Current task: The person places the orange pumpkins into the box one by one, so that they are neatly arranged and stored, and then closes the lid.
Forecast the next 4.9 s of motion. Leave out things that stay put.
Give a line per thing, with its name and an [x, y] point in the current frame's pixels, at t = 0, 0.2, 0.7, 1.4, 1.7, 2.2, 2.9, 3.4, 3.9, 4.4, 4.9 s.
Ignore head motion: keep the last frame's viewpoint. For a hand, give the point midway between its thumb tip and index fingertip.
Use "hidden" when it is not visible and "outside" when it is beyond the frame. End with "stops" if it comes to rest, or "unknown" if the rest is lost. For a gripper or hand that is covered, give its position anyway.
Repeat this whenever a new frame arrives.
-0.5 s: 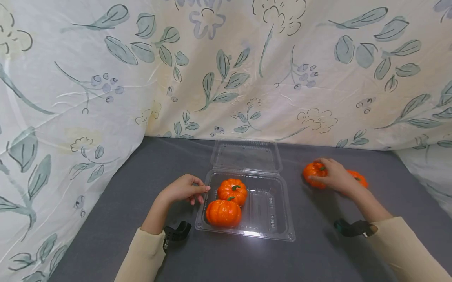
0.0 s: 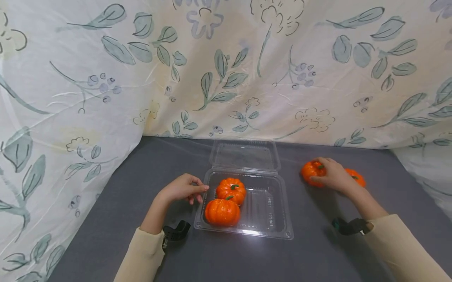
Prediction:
small orange pumpkin: [314, 173] [314, 173] [313, 174] [314, 182] [317, 188] [320, 197] [325, 200] [313, 197] [298, 192] [280, 186] [262, 186]
right hand: [314, 170] [313, 170] [312, 171] [312, 177] [313, 183] [315, 191] [319, 194] [308, 192] [293, 189] [276, 183] [259, 185]

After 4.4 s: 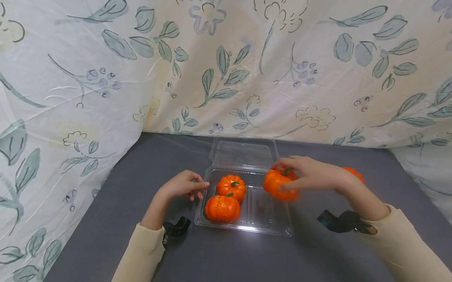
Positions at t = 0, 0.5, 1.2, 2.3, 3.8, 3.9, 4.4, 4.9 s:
small orange pumpkin: [281, 184] [263, 183] [259, 190] [256, 189] stops
right hand: [277, 180] [260, 183] [256, 191] [252, 191] [255, 184] [256, 183] [267, 192] [272, 202]

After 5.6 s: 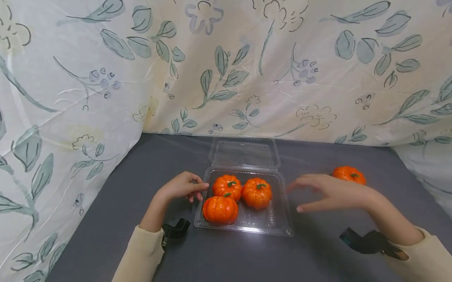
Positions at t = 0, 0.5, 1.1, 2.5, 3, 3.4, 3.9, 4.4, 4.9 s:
small orange pumpkin: [349, 176] [349, 176] [349, 176] [347, 176] [345, 175] [345, 174] [345, 174] [346, 174] [338, 183]
right hand: [295, 202] [317, 198] [335, 194] [346, 177] [345, 178] [345, 175] [347, 177] [347, 176] [337, 182]

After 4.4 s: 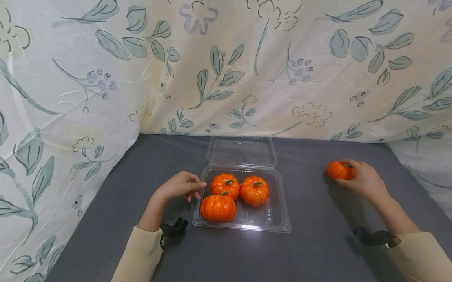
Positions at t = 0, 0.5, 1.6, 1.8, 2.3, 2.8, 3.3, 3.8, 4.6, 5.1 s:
small orange pumpkin: [341, 172] [334, 182] [328, 197] [319, 200] [304, 200] [281, 202] [269, 204] [261, 207] [259, 211] [259, 212]
right hand: [343, 173] [333, 179] [324, 193] [316, 198] [300, 199] [278, 201] [269, 203] [260, 205] [257, 210] [259, 212]

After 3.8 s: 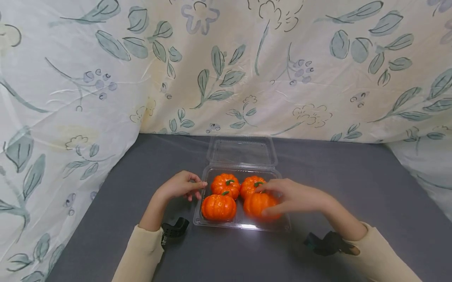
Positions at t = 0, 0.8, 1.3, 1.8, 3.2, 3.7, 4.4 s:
clear plastic box with hinged lid: [242, 183] [242, 183] [242, 183] [242, 183] [243, 184] [242, 178] [245, 174]
left hand: [206, 189] [205, 189] [205, 188] [202, 178] [210, 150] [211, 146] [208, 143]
right hand: [260, 204] [258, 210] [260, 211] [260, 206] [279, 157] [280, 152] [283, 147]

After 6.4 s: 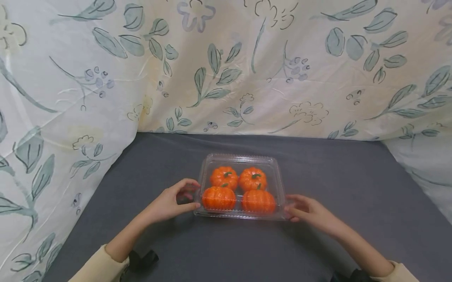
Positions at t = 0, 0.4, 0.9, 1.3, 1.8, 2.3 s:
left hand: [200, 195] [199, 208] [201, 213] stops
right hand: [288, 204] [286, 211] [286, 217] [285, 219] [284, 223] [285, 225]

